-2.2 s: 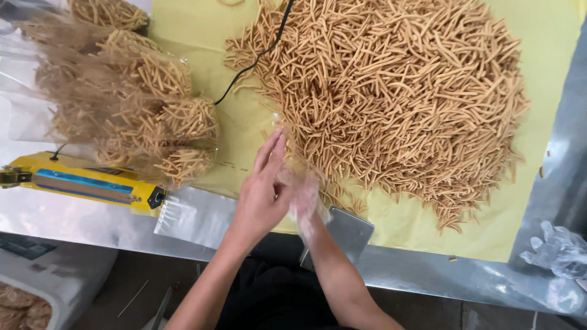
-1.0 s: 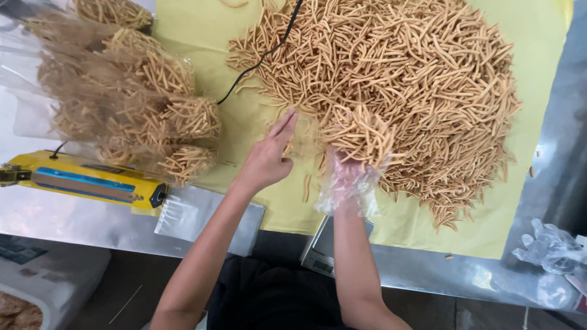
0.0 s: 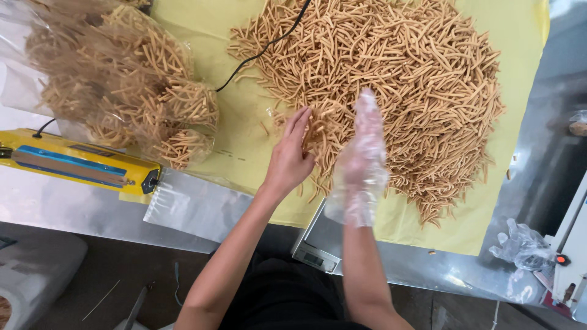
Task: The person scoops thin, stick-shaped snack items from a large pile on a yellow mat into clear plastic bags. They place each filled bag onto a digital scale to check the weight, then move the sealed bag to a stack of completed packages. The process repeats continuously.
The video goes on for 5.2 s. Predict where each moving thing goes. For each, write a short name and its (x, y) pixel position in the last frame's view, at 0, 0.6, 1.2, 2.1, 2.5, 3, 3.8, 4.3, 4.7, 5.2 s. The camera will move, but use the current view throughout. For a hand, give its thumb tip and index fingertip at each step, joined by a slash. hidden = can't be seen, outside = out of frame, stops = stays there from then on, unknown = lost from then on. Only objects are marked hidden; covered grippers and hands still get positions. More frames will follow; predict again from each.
clear plastic snack bag: (301, 126) (306, 124) (298, 132) (289, 148) (297, 178) (381, 252) (389, 268) (402, 269) (402, 269) (407, 267)
left hand: (308, 154)/(308, 107) (308, 147)/(299, 102) (278, 149)/(290, 121) (280, 160)/(281, 125) (293, 183)/(313, 160) (367, 246)/(389, 234) (373, 273)/(389, 256) (372, 288)/(386, 275) (367, 273)/(377, 258) (384, 269)/(401, 257)
right hand: (373, 144)/(373, 103) (393, 186)/(384, 185) (344, 128)/(336, 130) (314, 165)/(313, 145) (391, 210)/(399, 198) (416, 264)/(416, 259) (430, 244)/(430, 243) (444, 199)/(434, 200) (415, 188)/(414, 186) (433, 208)/(431, 206)

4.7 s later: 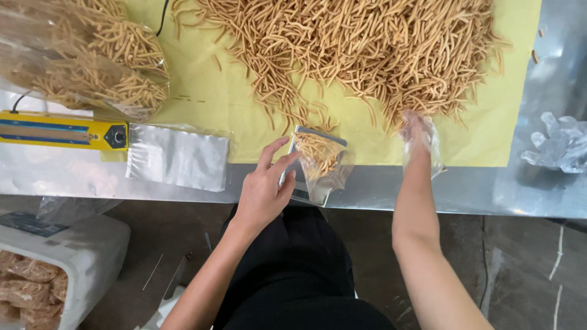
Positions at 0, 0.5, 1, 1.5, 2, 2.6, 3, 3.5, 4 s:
handful of snack sticks: hidden (437, 129) (428, 154) hidden hidden hidden hidden hidden hidden
handful of snack sticks: hidden hidden hidden hidden hidden (375, 133) (396, 166) hidden hidden
left hand: (292, 176)/(297, 155) (309, 167)/(322, 148) (312, 164)/(324, 150) (302, 171)/(313, 155) (263, 183)/(266, 166) (277, 170)/(285, 152) (297, 175)/(305, 157) (302, 175)/(311, 157) (290, 174)/(297, 157)
right hand: (408, 112)/(409, 112) (428, 127)/(427, 127) (407, 157)/(408, 147) (410, 164)/(410, 157) (379, 121)/(382, 122) (372, 135)/(379, 135) (383, 180)/(389, 177) (403, 161)/(405, 158) (364, 131)/(366, 133)

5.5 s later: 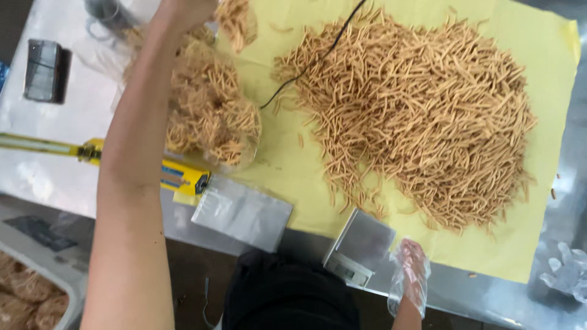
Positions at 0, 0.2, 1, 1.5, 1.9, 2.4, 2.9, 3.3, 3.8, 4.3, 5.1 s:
clear plastic snack bag: (234, 22) (213, 41) (219, 40) stops
clear plastic snack bag: hidden (236, 208) (236, 208) (244, 207) (259, 187) (326, 89) (322, 97) (328, 102) (356, 74) (392, 62) (401, 67)
handful of snack sticks: hidden hidden hidden hidden hidden (356, 126) (380, 132) (363, 129) hidden hidden hidden
left hand: (198, 3)/outside (188, 23)/(194, 11) (274, 228)/(271, 223) (272, 232)/(272, 228) (268, 206)/(266, 200) (302, 162)/(308, 149) (326, 143)/(337, 121) (344, 149)/(346, 118) (335, 140)/(337, 101) (352, 145)/(357, 107) (353, 149)/(361, 111)
right hand: (403, 236)/(402, 236) (394, 234)/(396, 231) (384, 233)/(385, 224) (371, 212)/(358, 212) (352, 178)/(337, 172) (368, 125)/(360, 116) (395, 125)/(383, 116) (378, 127)/(377, 114) (438, 198)/(421, 190) (435, 166)/(419, 154) (404, 140)/(416, 146)

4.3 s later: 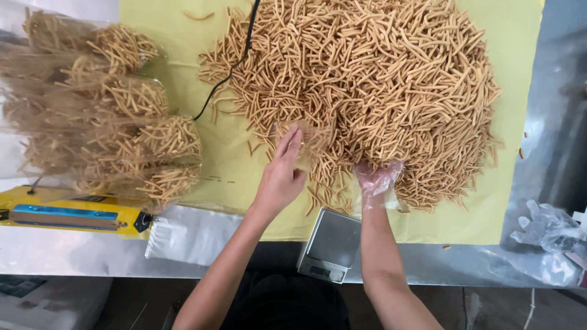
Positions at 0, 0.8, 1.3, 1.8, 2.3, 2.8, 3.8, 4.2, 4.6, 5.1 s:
clear plastic snack bag: (301, 142) (306, 150) (311, 156) (320, 149) (313, 143) (315, 142) (285, 154) stops
handful of snack sticks: hidden hidden hidden hidden (360, 142) (380, 142) hidden hidden hidden hidden
handful of snack sticks: hidden hidden hidden hidden hidden hidden hidden (329, 144) (364, 137) hidden
left hand: (298, 172)/(297, 128) (300, 176)/(301, 133) (304, 180)/(308, 139) (316, 175)/(318, 132) (312, 172)/(302, 122) (310, 167)/(313, 124) (277, 172)/(283, 142) (273, 169)/(285, 133) (274, 166)/(285, 130) (273, 160)/(287, 127)
right hand: (397, 154)/(380, 142) (361, 134)/(376, 135) (382, 133)/(381, 132) (378, 137)/(375, 132) (376, 140)/(370, 134) (373, 145)/(379, 135) (313, 158)/(315, 150) (318, 153)/(327, 150) (356, 149)/(355, 138) (346, 146)/(337, 123)

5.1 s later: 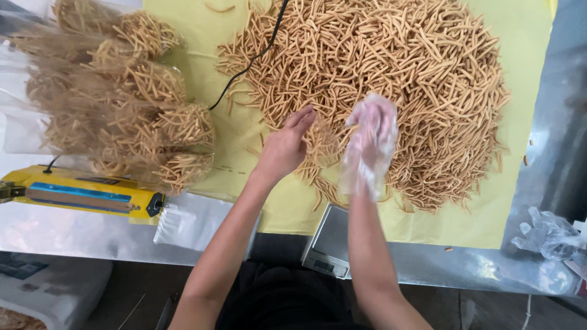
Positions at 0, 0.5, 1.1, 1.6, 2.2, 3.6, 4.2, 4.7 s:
clear plastic snack bag: (314, 139) (303, 175) (325, 232) (331, 234) (381, 261) (387, 262) (392, 268) (386, 264)
handful of snack sticks: hidden hidden hidden hidden hidden (423, 190) (428, 285) hidden
left hand: (297, 145)/(313, 112) (316, 195)/(329, 160) (317, 242)/(332, 217) (331, 245)/(346, 222) (377, 279)/(400, 260) (359, 276)/(370, 257) (363, 271)/(379, 255) (342, 273)/(352, 254)
right hand: (376, 127)/(367, 105) (401, 187)/(394, 178) (396, 246)/(402, 235) (398, 252)/(403, 243) (405, 248)/(409, 240) (417, 186)/(416, 186) (405, 290)/(411, 275) (425, 198)/(425, 196)

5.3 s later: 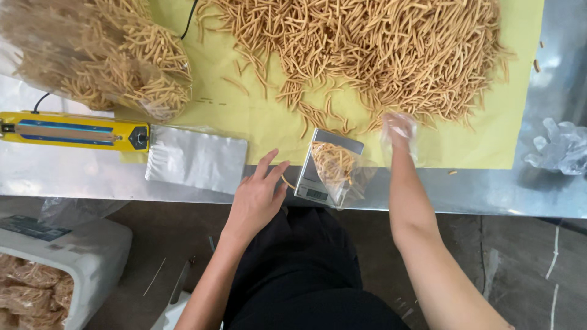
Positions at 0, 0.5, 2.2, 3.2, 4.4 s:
clear plastic snack bag: (337, 167) (342, 169) outside outside outside
clear plastic snack bag: hidden hidden (195, 170) (191, 161) (201, 70)
handful of snack sticks: (396, 116) (391, 180) hidden hidden hidden
left hand: (284, 188)/(286, 164) (322, 184)/(336, 163) outside (231, 182)/(231, 180) (211, 74)/(212, 68)
right hand: (385, 110)/(387, 110) (387, 181)/(388, 176) (394, 159)/(400, 140) (297, 140)/(296, 137) (322, 41)/(308, 18)

